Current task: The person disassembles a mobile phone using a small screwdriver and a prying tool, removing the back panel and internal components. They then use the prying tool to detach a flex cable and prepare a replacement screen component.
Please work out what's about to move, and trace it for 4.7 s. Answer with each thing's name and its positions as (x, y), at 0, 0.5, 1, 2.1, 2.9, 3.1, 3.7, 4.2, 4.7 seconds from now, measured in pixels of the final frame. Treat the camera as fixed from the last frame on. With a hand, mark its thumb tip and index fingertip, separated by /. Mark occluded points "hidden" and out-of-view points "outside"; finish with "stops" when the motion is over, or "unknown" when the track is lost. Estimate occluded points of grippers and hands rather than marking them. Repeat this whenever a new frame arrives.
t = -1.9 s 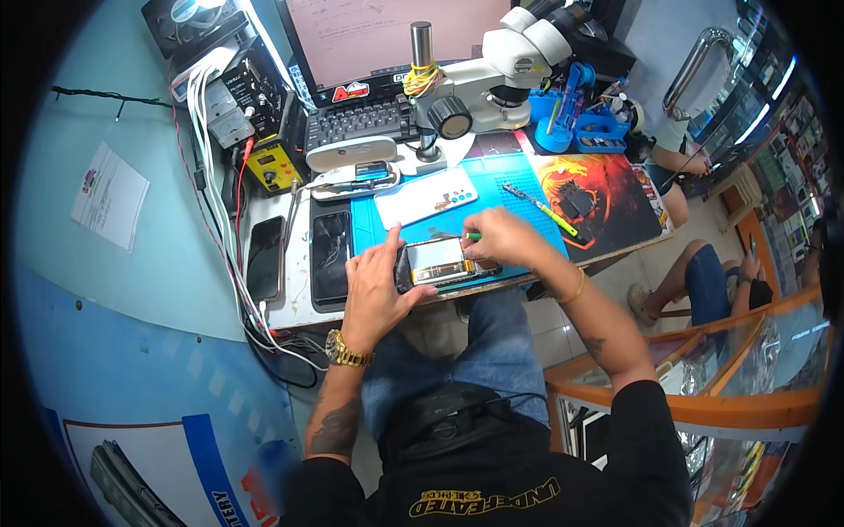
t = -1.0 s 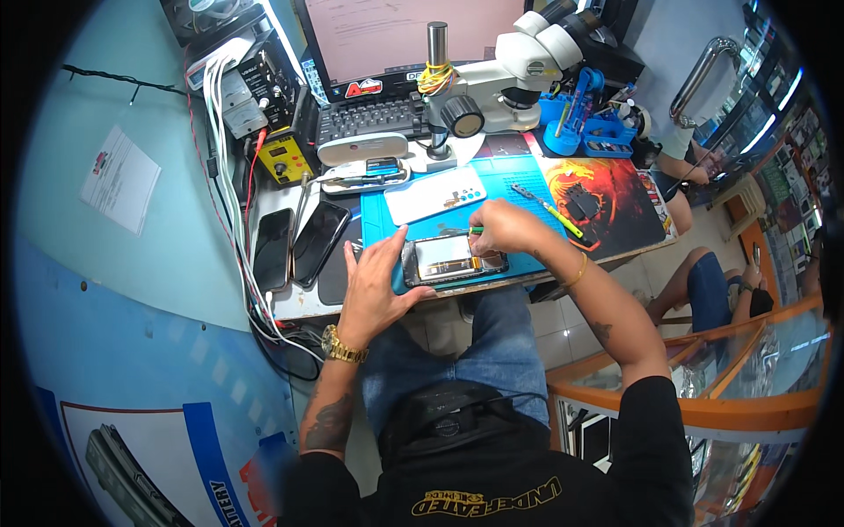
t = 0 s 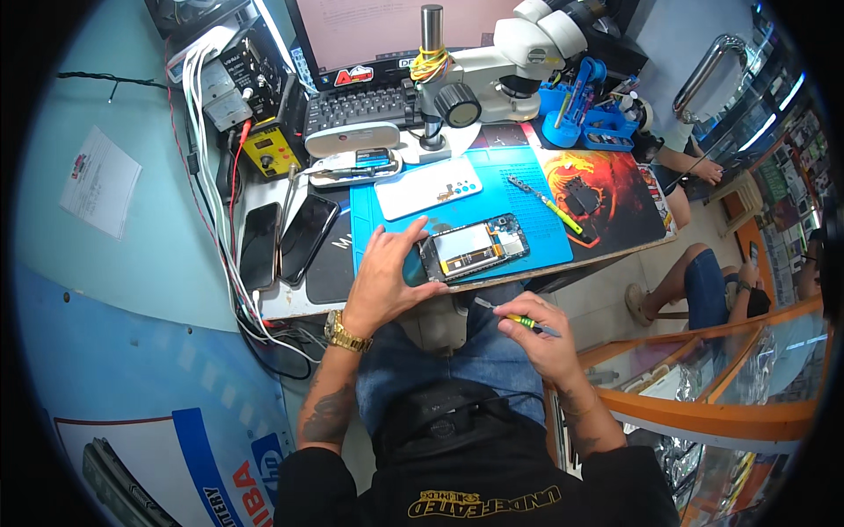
green-handled prying blade: (520, 319) (497, 300) (561, 228) (555, 239) (555, 239) (555, 239) hidden hidden hidden
small yellow-green screwdriver: (561, 213) (561, 213) (561, 213) (576, 211) (497, 228) (441, 218) (429, 213) hidden hidden
left hand: (441, 291)/(424, 216) (443, 291)/(424, 221) (433, 283)/(420, 223) (524, 253)/(528, 230) (392, 256)/(403, 233) (401, 254)/(417, 233) (406, 252)/(422, 233) (432, 219)/(432, 213) (426, 219)/(419, 207)
right hand: (503, 323)/(500, 311) (485, 309)/(478, 285) (542, 240)/(548, 226) (573, 216)/(577, 208) (511, 226)/(512, 217) (451, 219)/(454, 212) (428, 210)/(425, 197) (414, 211)/(374, 179) (411, 202)/(406, 184)

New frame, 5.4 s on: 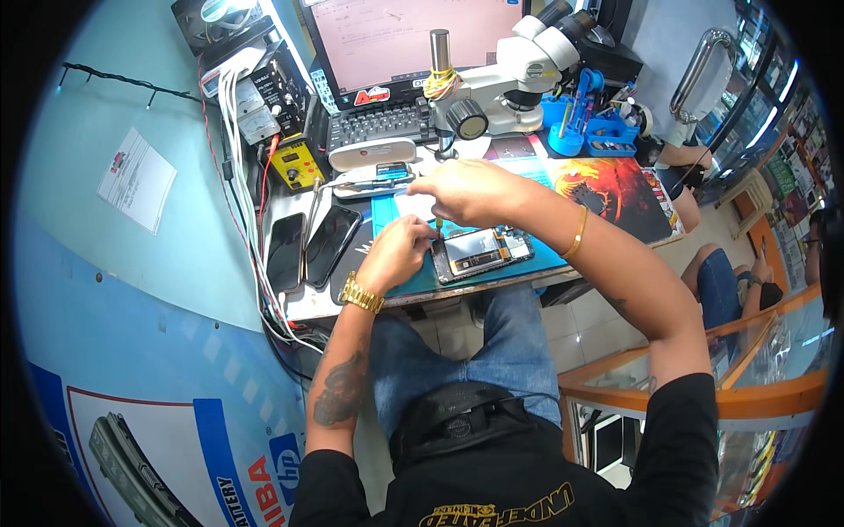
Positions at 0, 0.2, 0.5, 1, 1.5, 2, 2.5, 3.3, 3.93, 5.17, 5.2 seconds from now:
small yellow-green screwdriver: (439, 223) (441, 221) (443, 218) (449, 208) (437, 215) (439, 217) hidden hidden (434, 221) hidden hidden
left hand: (427, 245)/(432, 239) (423, 239)/(436, 238) (430, 244)/(436, 241) (438, 240)/(434, 235) (415, 233)/(426, 225) (413, 246)/(430, 235) (433, 231)/(436, 226) (441, 229)/(426, 220) (423, 248)/(428, 242) (416, 254)/(432, 237) (416, 255)/(432, 237)
right hand: (432, 212)/(415, 193) (438, 213)/(416, 192) (441, 215)/(423, 191) (449, 195)/(430, 177) (440, 207)/(425, 191) (440, 210)/(425, 194) (413, 231)/(382, 208) (420, 218)/(419, 200) (433, 213)/(414, 193) (436, 222)/(426, 204) (434, 224)/(425, 206)

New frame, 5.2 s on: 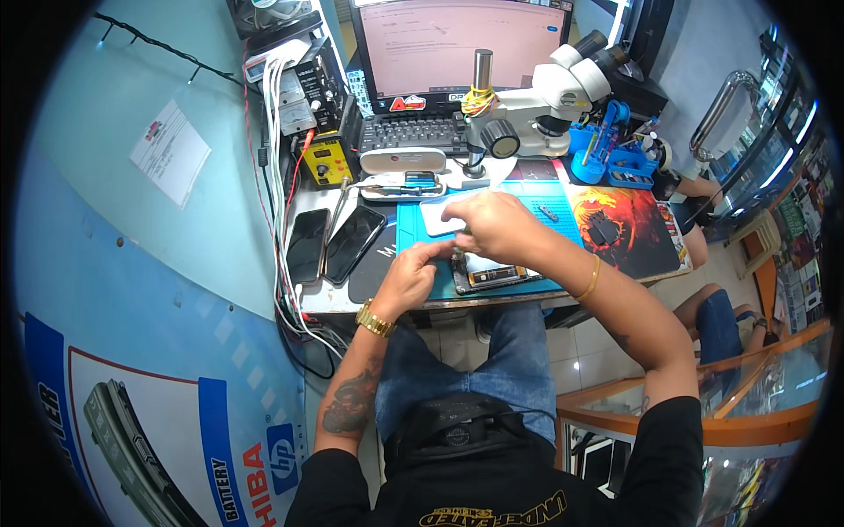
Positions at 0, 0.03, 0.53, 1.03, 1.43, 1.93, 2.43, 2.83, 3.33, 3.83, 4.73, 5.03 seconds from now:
small yellow-green screwdriver: hidden hidden hidden hidden hidden (451, 246) (472, 231) (474, 235) hidden hidden (462, 243) (472, 234)
left hand: (433, 263)/(450, 248) (434, 263)/(450, 248) (452, 249)/(448, 241) (440, 256)/(439, 247) (441, 275)/(439, 259) (442, 268)/(440, 260) (446, 246)/(450, 244) (433, 254)/(448, 241) (458, 267)/(471, 251) (474, 257)/(468, 252) (457, 281)/(451, 272) (446, 258)/(445, 254)
right hand: (458, 234)/(450, 215) (456, 235)/(449, 218) (445, 244)/(425, 221) (440, 242)/(435, 223) (440, 242)/(430, 225) (451, 244)/(435, 223) (462, 240)/(453, 217) (468, 241)/(456, 220) (459, 249)/(459, 235) (447, 256)/(422, 233) (468, 247)/(441, 229) (475, 240)/(455, 215)

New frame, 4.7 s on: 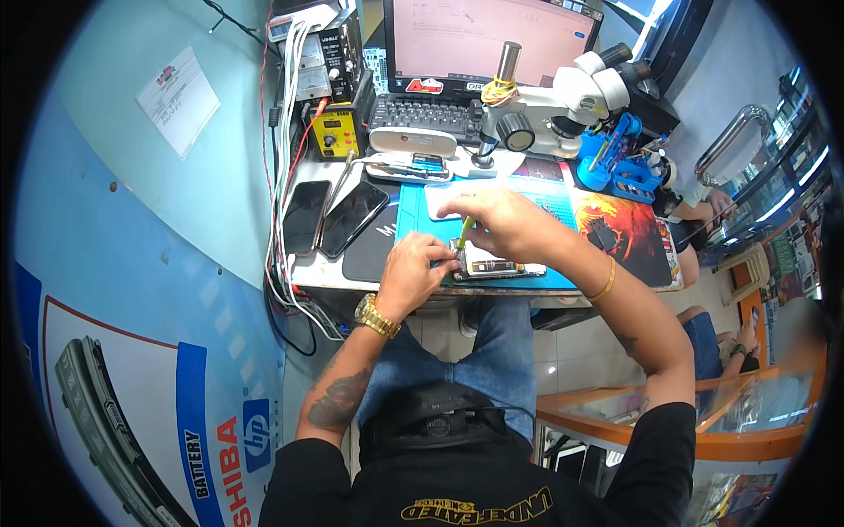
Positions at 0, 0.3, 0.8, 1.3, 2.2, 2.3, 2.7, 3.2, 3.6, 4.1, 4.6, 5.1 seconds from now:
small yellow-green screwdriver: (466, 229) (477, 222) (473, 237) (474, 240) hidden hidden hidden hidden hidden (473, 237) (487, 241) (482, 244)
left hand: (454, 268)/(448, 258) (447, 243)/(445, 239) (433, 240)/(442, 233) (433, 241)/(442, 234) (464, 265)/(463, 257) (465, 266)/(465, 261) (447, 269)/(445, 256) (449, 259)/(444, 245) (444, 282)/(441, 271) (450, 279)/(447, 273) (450, 278)/(449, 275) (453, 261)/(452, 257)
right hand: (471, 234)/(447, 213) (479, 228)/(463, 201) (465, 245)/(454, 222) (467, 251)/(455, 228) (455, 255)/(423, 223) (453, 254)/(420, 222) (440, 258)/(440, 239) (448, 256)/(444, 236) (454, 254)/(435, 228) (476, 240)/(459, 219) (490, 241)/(475, 219) (480, 249)/(465, 226)

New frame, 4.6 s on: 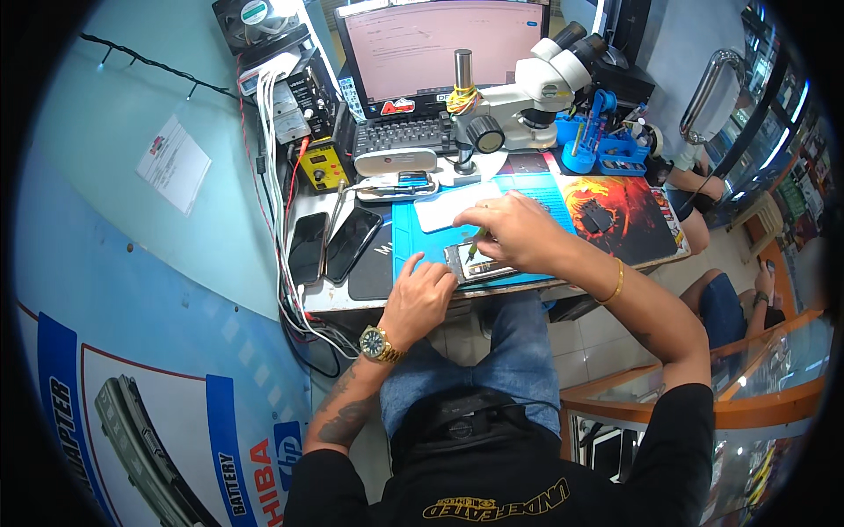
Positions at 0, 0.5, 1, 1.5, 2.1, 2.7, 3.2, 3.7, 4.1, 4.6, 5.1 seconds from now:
left hand: (451, 285)/(449, 282) (450, 269)/(449, 264) (438, 271)/(446, 252) (466, 264)/(469, 260) (463, 260)/(462, 257) (456, 262)/(446, 247) (326, 265)/(313, 180) (336, 256)/(298, 173) (413, 267)/(410, 230) (470, 262)/(464, 247) (449, 270)/(452, 259)
right hand: (479, 244)/(461, 225) (471, 253)/(452, 233) (472, 253)/(456, 233) (461, 259)/(425, 244) (445, 259)/(440, 245) (451, 259)/(433, 238) (455, 257)/(448, 245) (459, 259)/(439, 241) (453, 252)/(434, 230) (453, 248)/(440, 231) (477, 206)/(470, 200)

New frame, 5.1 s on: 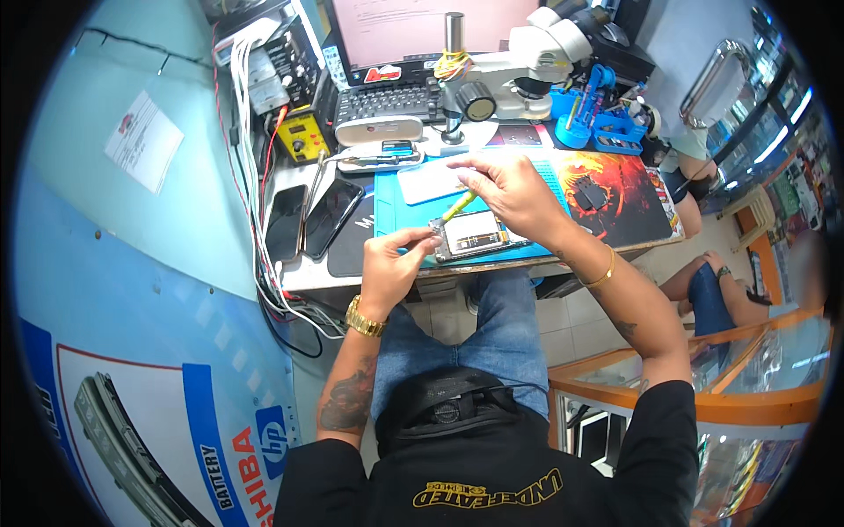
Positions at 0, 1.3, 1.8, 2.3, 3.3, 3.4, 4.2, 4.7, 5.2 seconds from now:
small yellow-green screwdriver: (458, 207) (445, 220) hidden hidden hidden hidden hidden hidden (442, 224)
left hand: (431, 247)/(434, 235) (431, 243)/(434, 210) (441, 231)/(449, 227) (441, 231)/(448, 225) (446, 226)/(448, 217) (445, 228)/(447, 219) (448, 236)/(442, 226) (438, 226)/(432, 217) (432, 251)/(433, 241)
right hand: (461, 179)/(454, 172) (450, 212)/(431, 191) (437, 225)/(432, 201) (432, 213)/(430, 193) (432, 209)/(418, 185) (436, 214)/(416, 190) (428, 231)/(392, 195) (432, 225)/(423, 205) (438, 224)/(417, 205)

